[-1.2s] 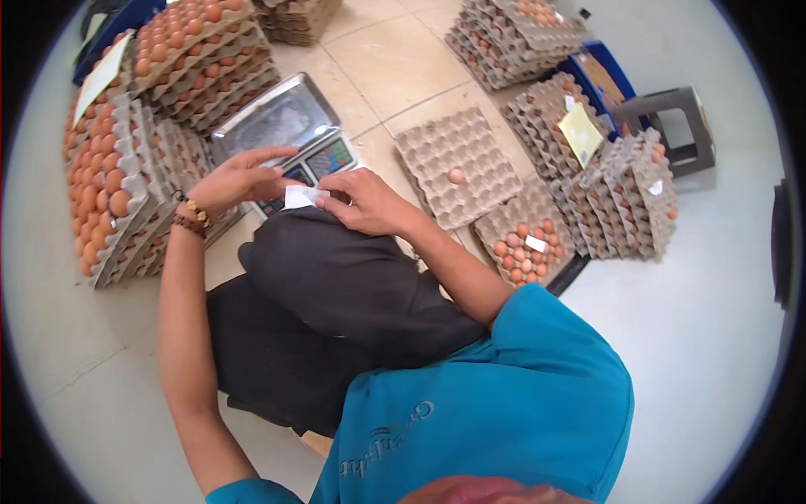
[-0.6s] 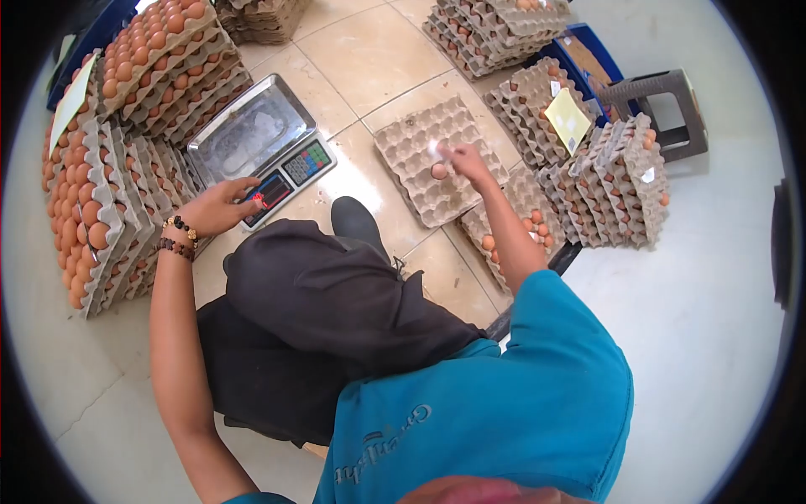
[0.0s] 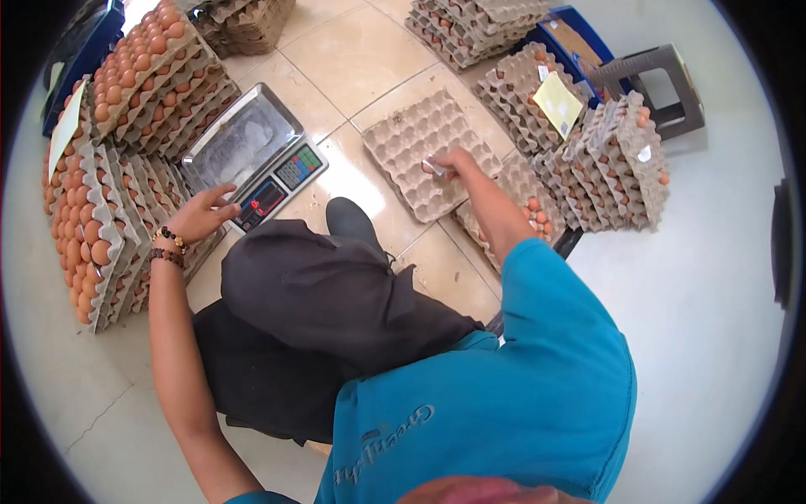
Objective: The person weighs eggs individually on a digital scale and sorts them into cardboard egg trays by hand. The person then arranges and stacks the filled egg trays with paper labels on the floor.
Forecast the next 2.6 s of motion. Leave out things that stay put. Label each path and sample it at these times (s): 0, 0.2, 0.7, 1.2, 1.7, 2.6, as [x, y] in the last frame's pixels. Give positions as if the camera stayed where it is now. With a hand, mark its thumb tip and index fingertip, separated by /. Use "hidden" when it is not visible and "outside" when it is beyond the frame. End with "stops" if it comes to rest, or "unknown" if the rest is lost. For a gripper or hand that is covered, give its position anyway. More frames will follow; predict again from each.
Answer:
partly filled cardboard egg tray: [523, 208] [523, 208] [523, 208] [516, 217] [518, 224] [518, 217]
left hand: [236, 209]/[234, 189] [232, 211]/[230, 191] [231, 215]/[231, 193] [223, 219]/[224, 200] [236, 223]/[235, 204] [361, 144]/[351, 132]
right hand: [428, 157]/[444, 167] [449, 153]/[457, 168] [510, 236]/[487, 248] [505, 248]/[498, 247] [520, 261]/[511, 260] [462, 208]/[451, 217]

